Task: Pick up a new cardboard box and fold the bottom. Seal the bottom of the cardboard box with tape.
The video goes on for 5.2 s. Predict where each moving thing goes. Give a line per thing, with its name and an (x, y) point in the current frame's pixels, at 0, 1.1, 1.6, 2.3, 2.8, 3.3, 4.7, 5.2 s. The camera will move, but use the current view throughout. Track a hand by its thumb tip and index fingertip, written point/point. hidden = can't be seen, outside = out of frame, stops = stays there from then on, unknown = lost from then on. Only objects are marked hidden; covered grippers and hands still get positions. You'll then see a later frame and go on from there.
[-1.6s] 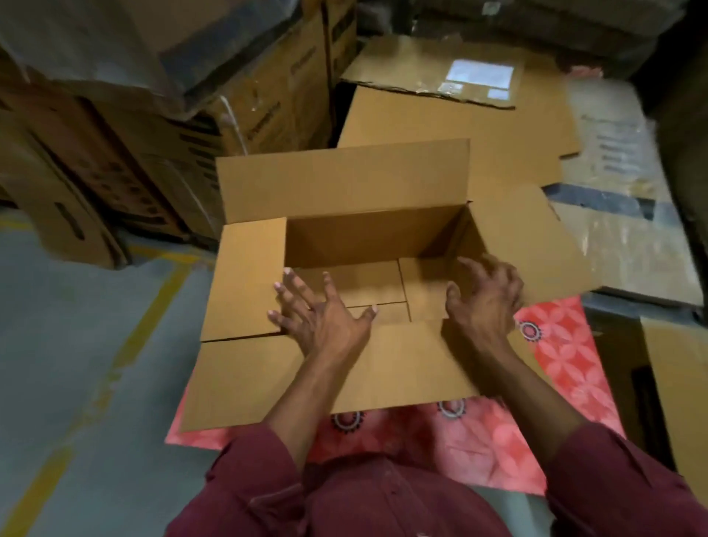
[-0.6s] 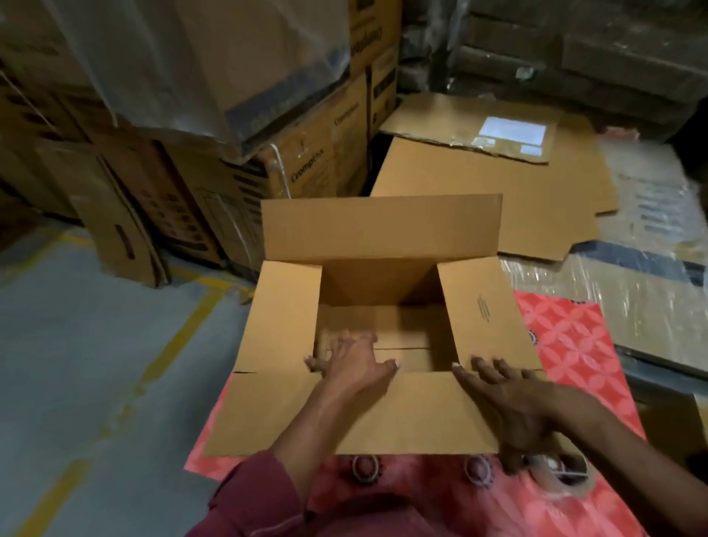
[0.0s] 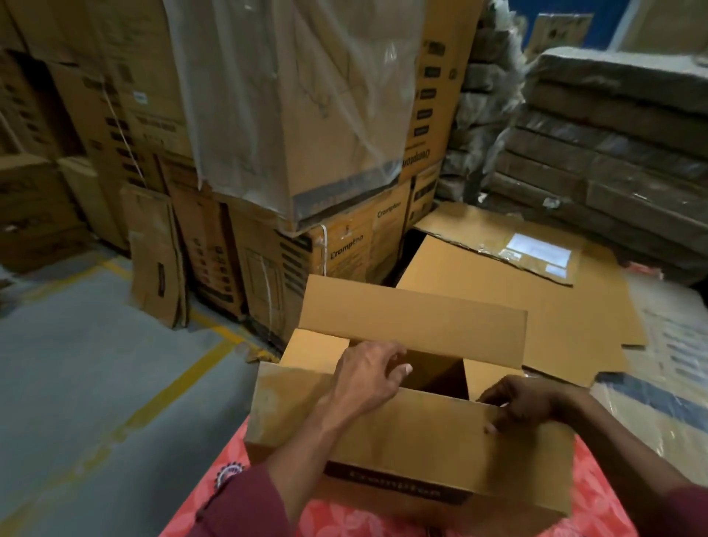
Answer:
brown cardboard box: (409, 404) (355, 389) (363, 392) (401, 432) (415, 435) (445, 452) (380, 422) (375, 417)
blue tape dispenser with tape roll: outside outside outside outside outside outside (345, 355) (339, 366)
left hand: (412, 363)/(405, 347) (305, 351)/(294, 334) (273, 322)/(277, 322) (396, 413)/(379, 372) (511, 521)/(481, 433) (512, 521)/(484, 433) (314, 416)/(311, 366) (307, 335)/(318, 356)
right hand: (491, 436)/(477, 421) (360, 316)/(365, 308) (341, 410)/(355, 412) (418, 439)/(417, 411) outside outside (363, 366)/(361, 325) (360, 382)/(357, 334)

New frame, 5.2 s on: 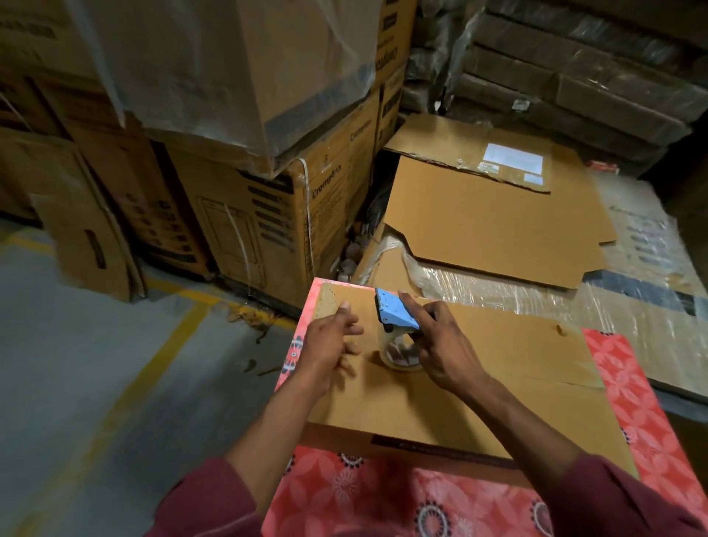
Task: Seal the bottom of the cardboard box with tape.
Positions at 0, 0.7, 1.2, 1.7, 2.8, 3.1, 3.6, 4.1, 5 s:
brown cardboard box: (459, 382) (459, 382) (459, 382) (459, 382) (445, 376) (440, 371) (444, 370) (453, 370) (486, 376)
blue tape dispenser with tape roll: (399, 332) (392, 338) (387, 326) (396, 341) (384, 346) (382, 341) (378, 348) (434, 356) (467, 368)
left hand: (346, 302)/(361, 322) (364, 331)/(371, 328) (324, 321)/(329, 318) (296, 334)/(302, 335) (297, 358)/(297, 371) (331, 327)/(330, 307) (360, 394)/(343, 323) (369, 392)/(345, 321) (415, 401)/(382, 337)
right hand: (416, 341)/(404, 290) (399, 349)/(389, 303) (387, 345)/(375, 286) (400, 354)/(380, 304) (377, 363)/(371, 314) (379, 362)/(360, 306) (376, 355)/(370, 338) (441, 368)/(418, 347) (469, 370)/(452, 359)

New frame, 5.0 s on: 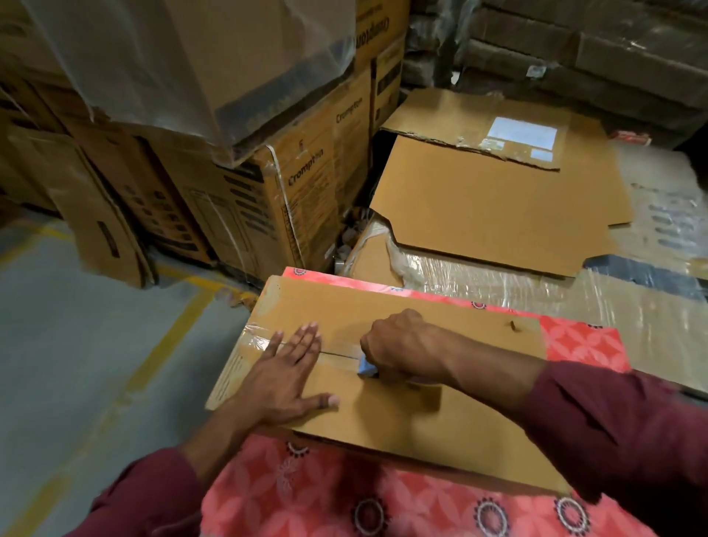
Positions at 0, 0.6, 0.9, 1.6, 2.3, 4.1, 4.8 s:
brown cardboard box: (393, 376) (399, 375) (410, 374) (413, 380) (421, 381) (537, 418) (536, 414)
blue tape dispenser with tape roll: (378, 368) (451, 377) (461, 376) (538, 393) (613, 404) (605, 444) (610, 491)
left hand: (336, 397)/(318, 331) (438, 437)/(413, 353) (463, 432)/(437, 356) (512, 445)/(471, 363) (534, 446)/(492, 365) (595, 472)/(556, 403) (628, 407)/(602, 370)
right hand: (389, 368)/(377, 356) (474, 388)/(457, 377) (483, 382)/(473, 367) (553, 401)/(535, 381) (638, 406)/(593, 389) (610, 442)/(591, 415) (622, 492)/(599, 471)

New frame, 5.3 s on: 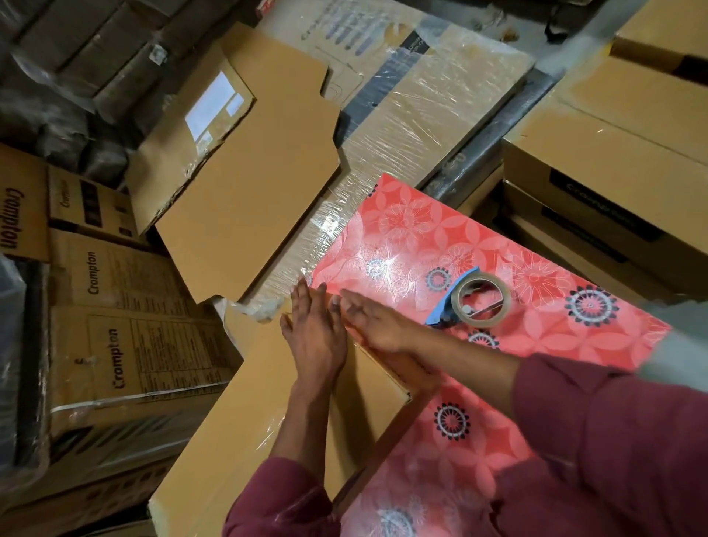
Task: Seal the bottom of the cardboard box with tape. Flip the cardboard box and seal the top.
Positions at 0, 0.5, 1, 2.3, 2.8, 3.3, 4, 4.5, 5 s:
brown cardboard box: (297, 421) (283, 439) (297, 431) (271, 457) (286, 436) (290, 438) (278, 398) (281, 400) (272, 408)
blue tape dispenser with tape roll: (473, 300) (473, 300) (473, 300) (473, 300) (473, 300) (473, 300) (473, 300) (466, 311) (330, 399)
left hand: (332, 300)/(322, 285) (318, 305)/(299, 284) outside/(158, 512) outside outside/(210, 526) (315, 489)/outside (295, 432)/(247, 411) (367, 416)/(334, 386) (279, 483)/(302, 459)
right hand: (341, 309)/(338, 297) (375, 330)/(360, 308) (213, 495)/(194, 484) outside (245, 405)/(248, 370) (291, 344)/(291, 318) (361, 380)/(398, 380) (470, 305)/(453, 299) (339, 371)/(292, 370)

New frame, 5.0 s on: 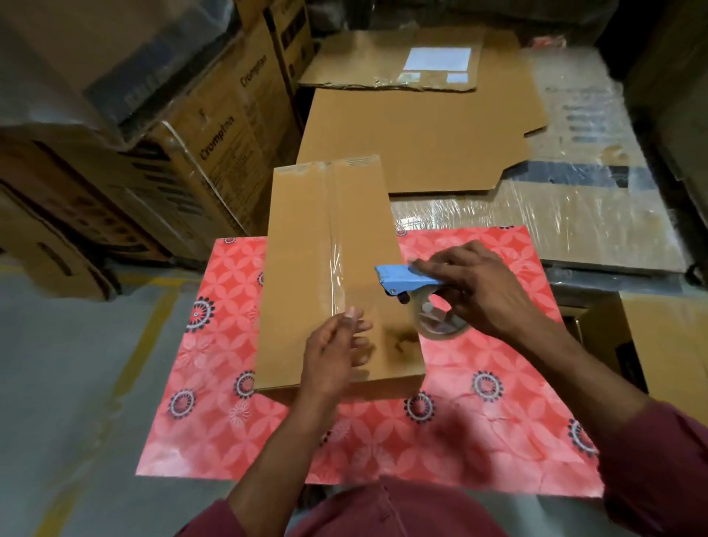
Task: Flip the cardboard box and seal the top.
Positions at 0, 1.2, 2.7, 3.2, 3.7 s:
blue tape dispenser with tape roll: (426, 299) (352, 373) (329, 386) (339, 383) (404, 379)
left hand: (350, 309)/(364, 313) (228, 394)/(234, 401) (250, 374)/(249, 348) (312, 422)/(311, 364) (358, 426)/(354, 365)
right hand: (446, 291)/(417, 260) (358, 388)/(330, 324) (343, 404)/(302, 345) (353, 399)/(342, 386) (435, 386)/(401, 375)

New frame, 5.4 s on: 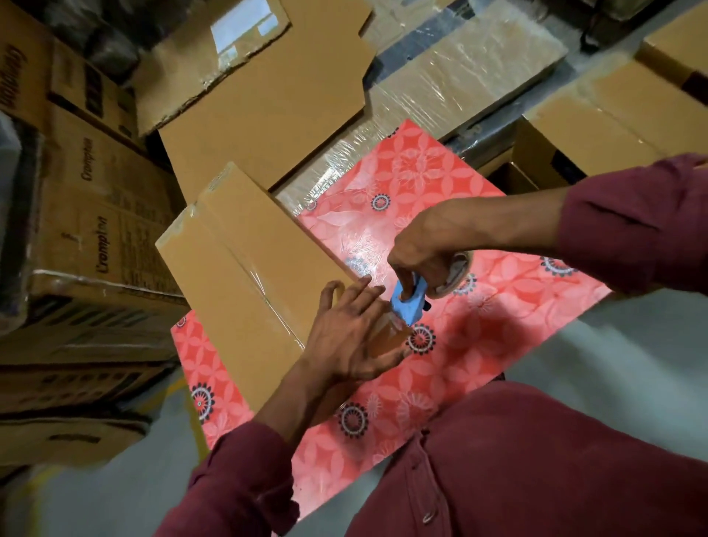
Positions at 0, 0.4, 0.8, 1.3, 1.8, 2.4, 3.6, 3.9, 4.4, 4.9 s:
brown cardboard box: hidden (280, 289) (284, 285) (287, 279) (272, 300) (260, 306) (263, 304) (251, 317) (243, 326) (246, 326)
blue tape dispenser with tape roll: hidden (487, 275) (479, 270) (470, 264) (478, 256) stops

